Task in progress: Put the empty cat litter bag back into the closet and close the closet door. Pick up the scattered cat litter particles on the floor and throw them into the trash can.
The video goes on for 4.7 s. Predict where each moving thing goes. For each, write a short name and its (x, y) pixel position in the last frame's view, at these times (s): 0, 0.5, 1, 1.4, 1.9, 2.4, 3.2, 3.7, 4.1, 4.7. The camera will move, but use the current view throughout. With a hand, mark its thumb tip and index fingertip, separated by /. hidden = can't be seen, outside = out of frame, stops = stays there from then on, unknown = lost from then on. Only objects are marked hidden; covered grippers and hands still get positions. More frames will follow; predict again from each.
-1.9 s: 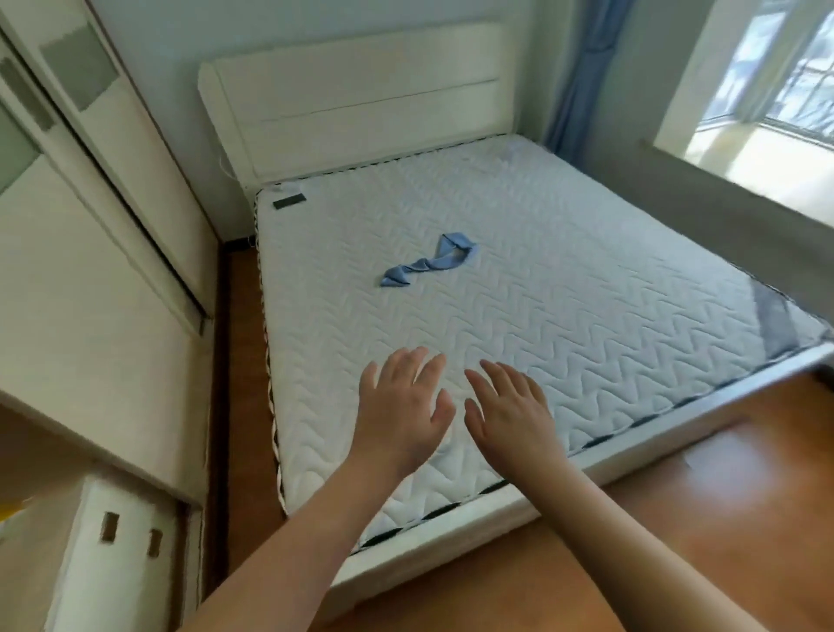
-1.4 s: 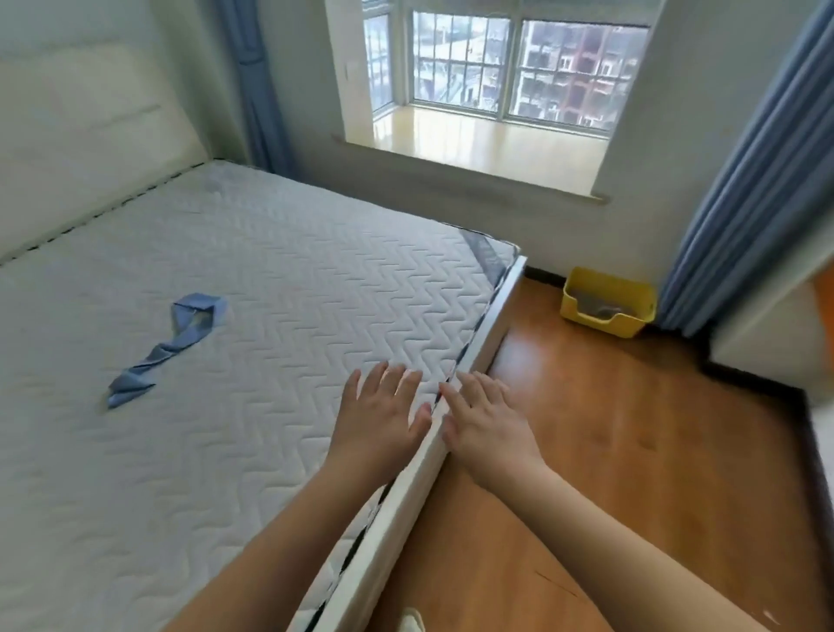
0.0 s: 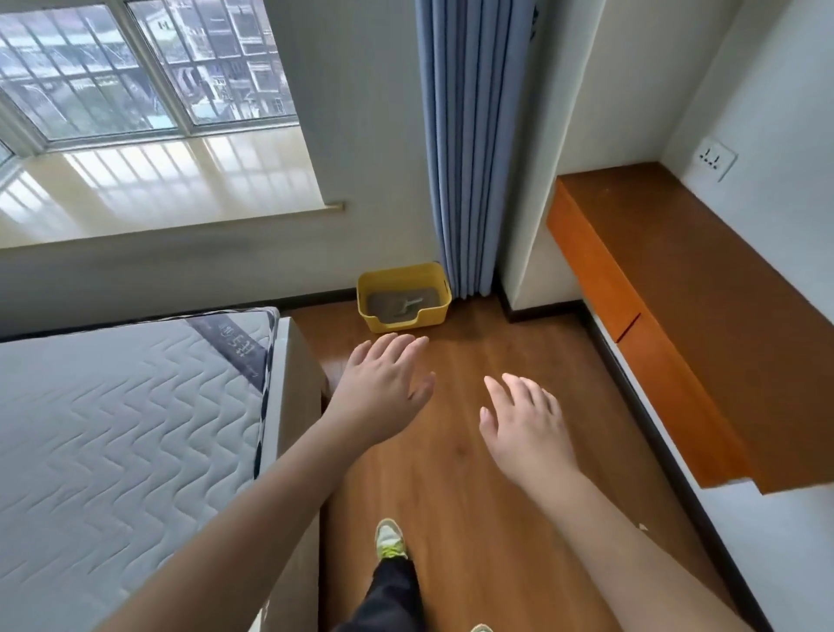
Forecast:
left hand: (434, 369)/(425, 332) (392, 254)/(390, 239) (412, 196)/(413, 188) (425, 209)/(420, 196) (426, 265)/(426, 259) (432, 324)/(434, 317) (436, 337)/(444, 340) (436, 338)/(445, 341) (435, 341)/(445, 344) (405, 350)/(417, 351)
right hand: (484, 404)/(489, 372) (422, 270)/(429, 251) (464, 208)/(469, 197) (453, 206)/(453, 201) (448, 268)/(447, 258) (457, 308)/(455, 303) (466, 342)/(468, 339) (458, 335)/(458, 336) (442, 335)/(441, 337) (424, 348)/(423, 347)

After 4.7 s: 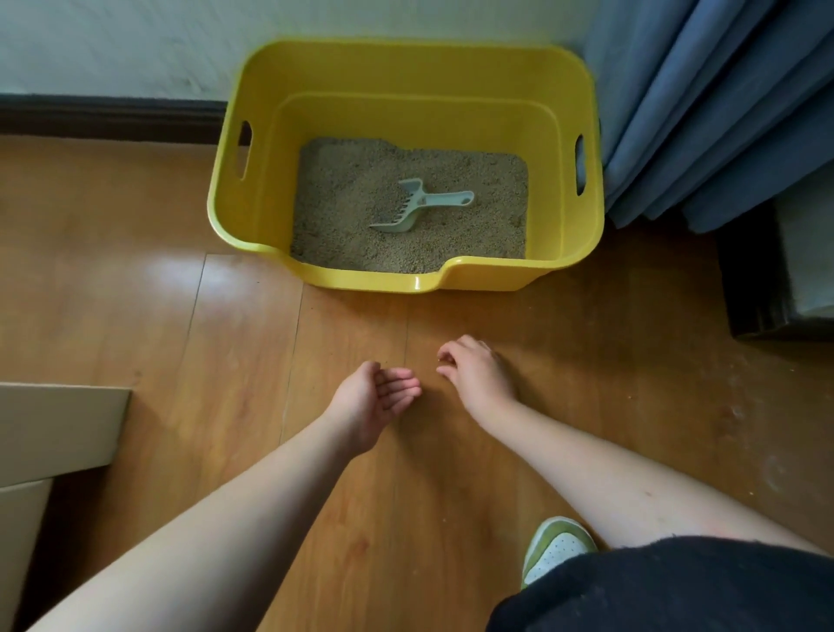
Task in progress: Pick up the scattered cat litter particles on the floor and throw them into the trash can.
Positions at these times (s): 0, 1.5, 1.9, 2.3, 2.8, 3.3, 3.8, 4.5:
cat litter particles: hidden (400, 389) (380, 386) (395, 382) (381, 388) (410, 380) (491, 414) (494, 420)
left hand: (377, 368)/(414, 379) (398, 362)/(429, 373) (376, 363)/(411, 367) (387, 358)/(413, 369) (374, 362)/(407, 369) (407, 360)/(429, 369) (497, 395)/(521, 414) (501, 401)/(524, 420)
right hand: (441, 364)/(440, 355) (453, 345)/(447, 338) (453, 339)/(455, 340) (402, 364)/(401, 367) (436, 337)/(439, 334) (447, 351)/(439, 346) (599, 426)/(598, 416) (574, 432)/(576, 435)

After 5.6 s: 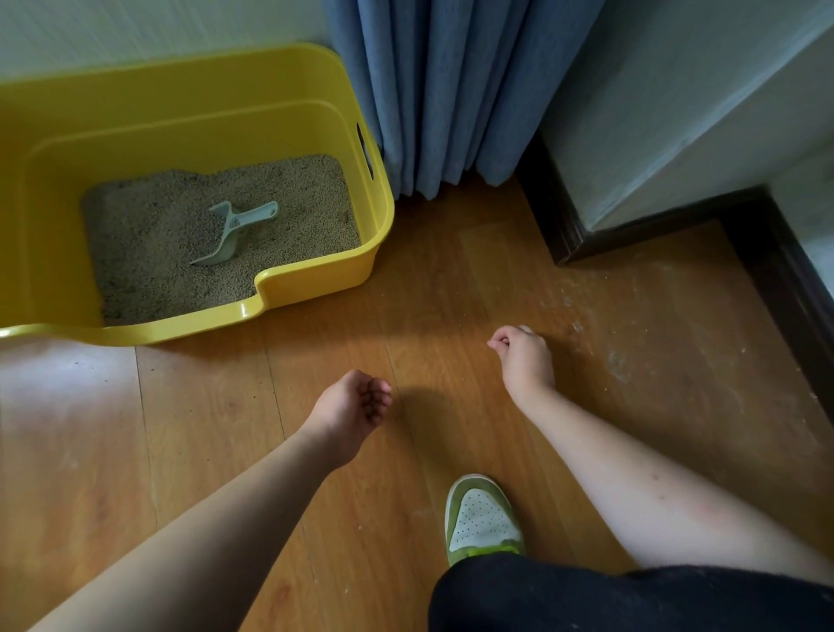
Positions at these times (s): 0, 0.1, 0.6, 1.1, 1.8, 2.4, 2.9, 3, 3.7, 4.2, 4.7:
cat litter particles: (369, 404) (369, 403) (371, 399) (343, 392) (360, 393) (337, 389) (339, 385) (350, 384) (363, 391) (364, 381) (363, 372)
left hand: (370, 384)/(390, 393) (371, 382)/(391, 391) (374, 380)/(391, 388) (348, 374)/(363, 379) (364, 373)/(382, 381) (342, 368)/(358, 376) (343, 366)/(360, 374) (354, 365)/(370, 372) (367, 372)/(382, 382) (368, 364)/(382, 374) (368, 353)/(382, 363)
right hand: (497, 340)/(494, 342) (496, 335)/(491, 334) (498, 318)/(482, 324) (465, 311)/(470, 308) (495, 298)/(494, 303) (456, 292)/(462, 288) (481, 290)/(474, 291) (475, 303)/(471, 309) (485, 317)/(476, 339) (459, 320)/(464, 315) (469, 298)/(465, 302)

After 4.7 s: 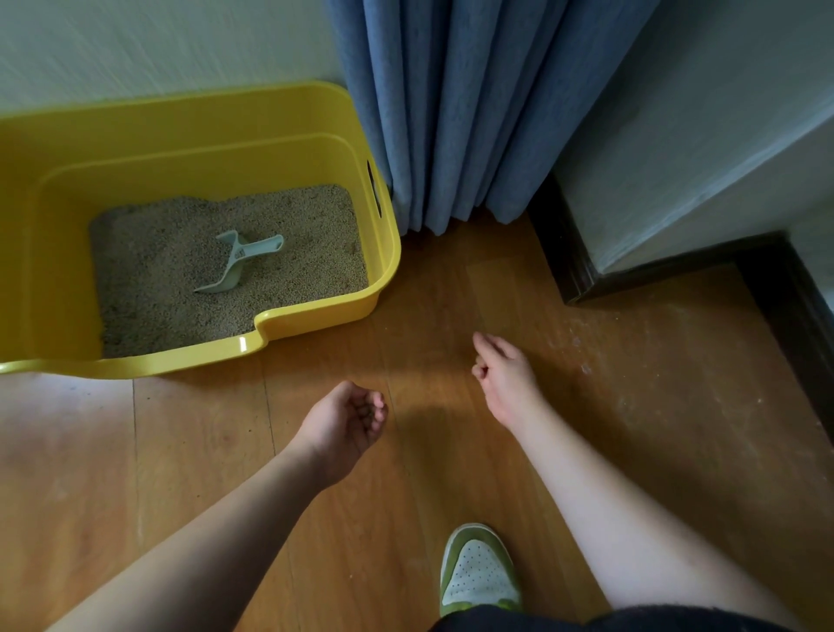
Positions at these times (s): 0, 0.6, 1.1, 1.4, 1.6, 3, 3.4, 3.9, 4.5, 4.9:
cat litter particles: (362, 414) (384, 383) (365, 378) (305, 305) hidden hidden hidden hidden hidden hidden
left hand: (368, 394)/(382, 406) (380, 362)/(397, 369) (342, 353)/(378, 350) (236, 273)/(316, 242) unknown
right hand: (475, 338)/(470, 341) (479, 351)/(470, 355) (467, 328)/(438, 328) (493, 264)/(396, 257) unknown

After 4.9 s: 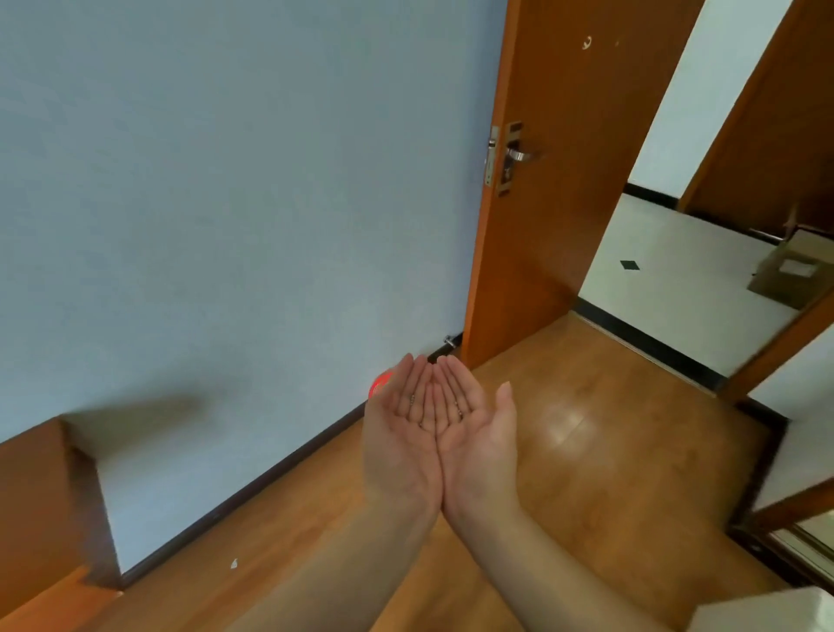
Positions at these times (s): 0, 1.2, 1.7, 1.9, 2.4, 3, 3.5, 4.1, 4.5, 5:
cat litter particles: (438, 410) (449, 244) (417, 240) (414, 257) (404, 341) (398, 383) hidden hidden hidden hidden
left hand: (400, 381)/(422, 362) (423, 237)/(429, 226) (396, 239)/(397, 229) (394, 260)/(395, 250) (390, 343)/(390, 334) (386, 383)/(388, 375) (387, 384)/(388, 380) (390, 381)/(382, 381) (390, 385)/(383, 388) (392, 385)/(379, 382)
right hand: (498, 382)/(442, 363) (475, 220)/(441, 221) (433, 222)/(406, 228) (430, 239)/(404, 247) (414, 323)/(396, 332) (404, 366)/(391, 373) (401, 372)/(389, 380) (399, 374)/(392, 373) (397, 381)/(392, 379) (399, 387)/(394, 378)

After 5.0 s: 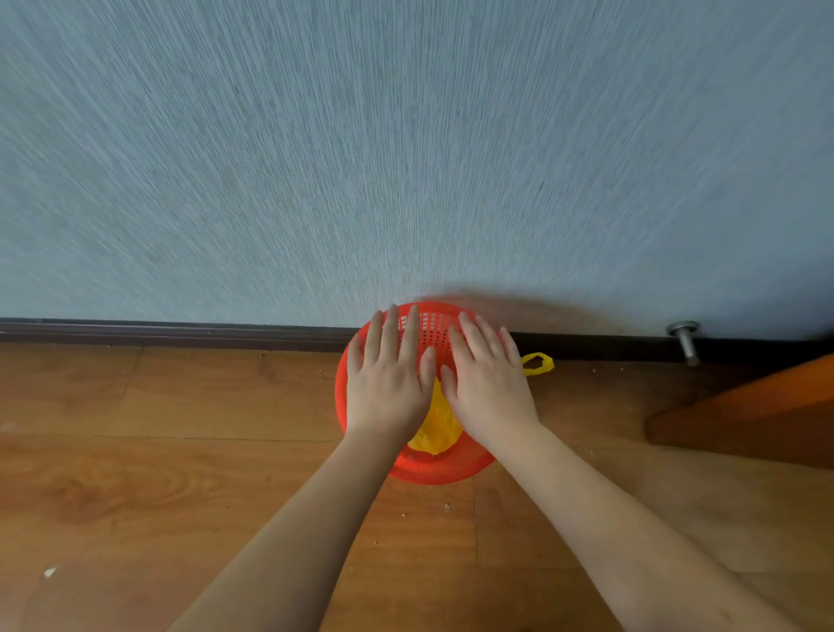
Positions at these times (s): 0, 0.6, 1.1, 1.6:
left hand: (427, 347)/(408, 312) (468, 274)/(409, 231) unknown
right hand: (446, 366)/(459, 329) (483, 305)/(501, 297) unknown

